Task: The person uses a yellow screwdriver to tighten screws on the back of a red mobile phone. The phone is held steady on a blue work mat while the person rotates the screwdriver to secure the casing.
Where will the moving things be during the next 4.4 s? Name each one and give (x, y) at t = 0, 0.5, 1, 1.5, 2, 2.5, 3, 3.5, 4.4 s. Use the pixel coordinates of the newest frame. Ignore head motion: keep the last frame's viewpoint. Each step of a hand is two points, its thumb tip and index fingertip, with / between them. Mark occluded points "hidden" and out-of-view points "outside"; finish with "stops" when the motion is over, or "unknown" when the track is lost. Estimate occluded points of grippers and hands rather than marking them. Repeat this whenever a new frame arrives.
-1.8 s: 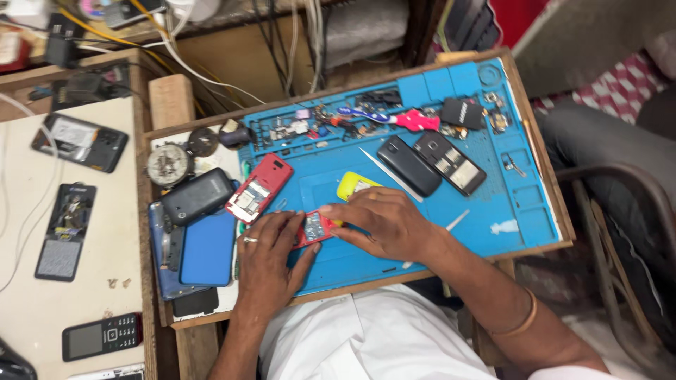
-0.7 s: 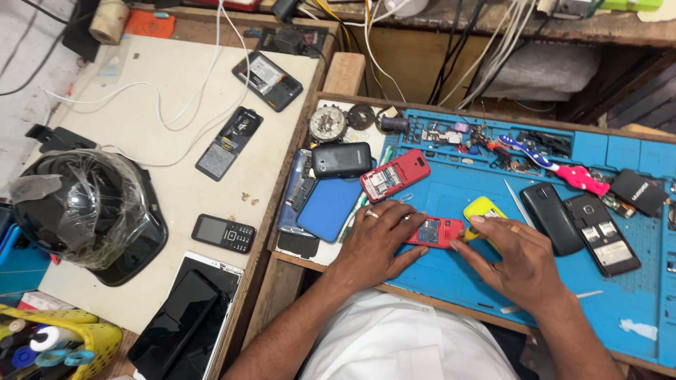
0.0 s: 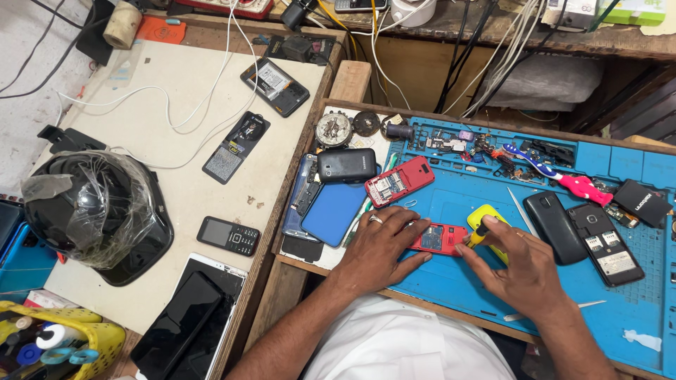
yellow screwdriver with black cap: (477, 235) (476, 237) (473, 241) (470, 242) (473, 242) (467, 245) (466, 244) (463, 244) (473, 240)
right hand: (464, 252)/(490, 217) (462, 254)/(487, 219) (462, 253)/(484, 226) (460, 253)/(480, 230) (459, 250)/(483, 228) (457, 252)/(477, 234) (460, 256)/(472, 232) (458, 256)/(468, 231) (457, 251)/(487, 228)

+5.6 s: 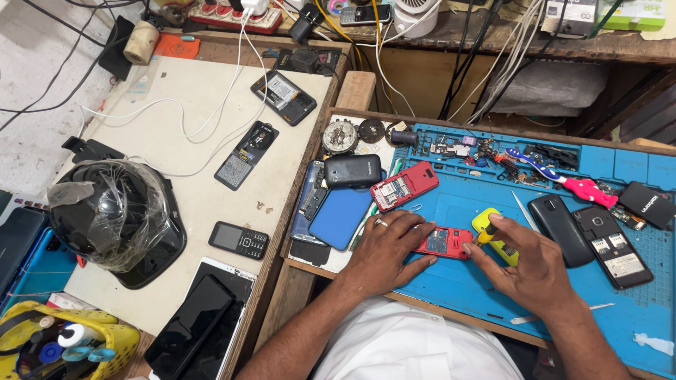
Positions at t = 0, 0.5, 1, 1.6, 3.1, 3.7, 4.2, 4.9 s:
red mobile phone with open back: (439, 242) (439, 241) (437, 241) (438, 241) (439, 239) (448, 229) (446, 233) (448, 238)
yellow screwdriver with black cap: (484, 235) (478, 238) (473, 249) (475, 243) (480, 236) (486, 232) (491, 230) (501, 228)
left hand: (433, 263)/(430, 227) (432, 262)/(430, 226) (432, 263)/(430, 226) (432, 263)/(430, 226) (433, 260)/(429, 224) (438, 247)/(441, 217) (449, 258)/(440, 219) (453, 262)/(442, 224)
right hand: (471, 253)/(499, 220) (470, 259)/(486, 220) (458, 255)/(479, 235) (466, 262)/(481, 227) (465, 252)/(493, 216) (471, 248)/(498, 210) (479, 244)/(503, 218) (488, 239)/(516, 205)

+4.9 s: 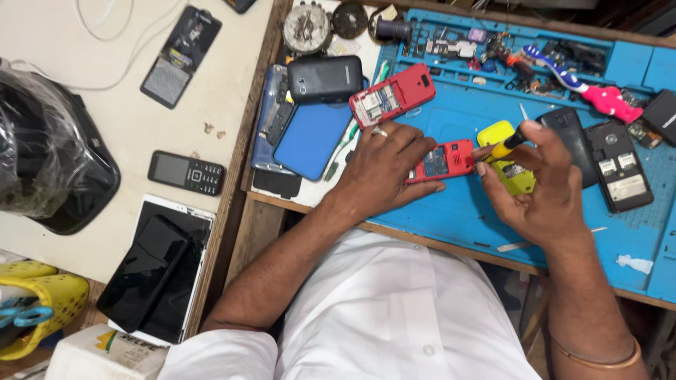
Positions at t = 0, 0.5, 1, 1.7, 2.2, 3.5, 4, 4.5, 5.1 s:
yellow screwdriver with black cap: (502, 150) (495, 150) (489, 153) (489, 153) (493, 149) (493, 153) stops
right hand: (482, 162)/(527, 121) (480, 169)/(520, 125) (474, 177)/(506, 131) (474, 176)/(506, 135) (477, 173)/(515, 124) (472, 170)/(511, 132) (474, 177)/(509, 130) (475, 174)/(510, 132) (473, 173)/(507, 137)

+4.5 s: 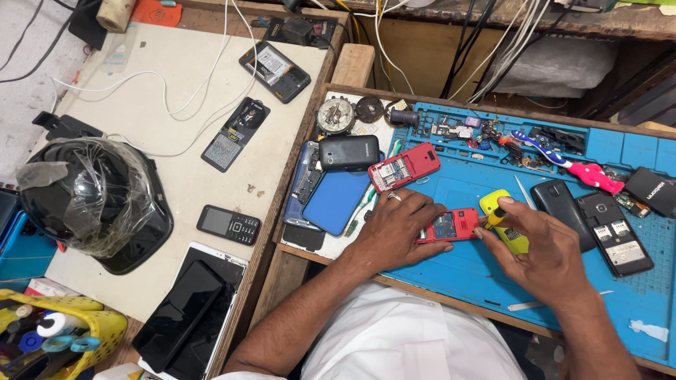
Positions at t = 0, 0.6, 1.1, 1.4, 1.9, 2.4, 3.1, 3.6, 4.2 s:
right hand: (481, 237)/(507, 201) (479, 236)/(504, 205) (483, 234)/(510, 200) (484, 238)/(511, 197) (486, 235)/(517, 192) (487, 235)/(515, 193) (486, 233)/(520, 192) (486, 234)/(516, 191) (487, 235)/(514, 193)

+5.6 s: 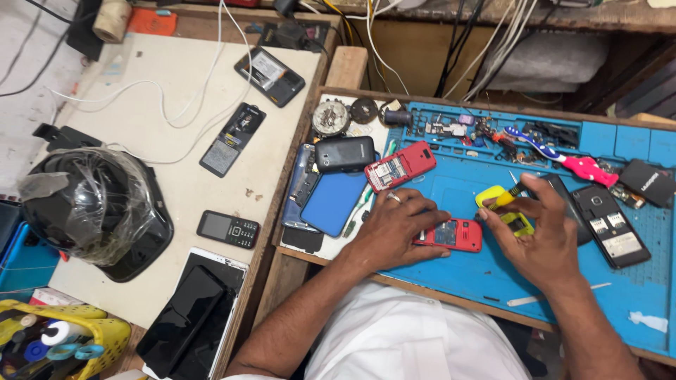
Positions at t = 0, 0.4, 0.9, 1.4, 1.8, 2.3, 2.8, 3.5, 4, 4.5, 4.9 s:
right hand: (486, 217)/(530, 178) (489, 210)/(539, 170) (495, 212)/(543, 178) (487, 222)/(526, 181) (482, 220)/(520, 186) (481, 219)/(520, 188) (480, 220)/(521, 188) (483, 221)/(519, 185) stops

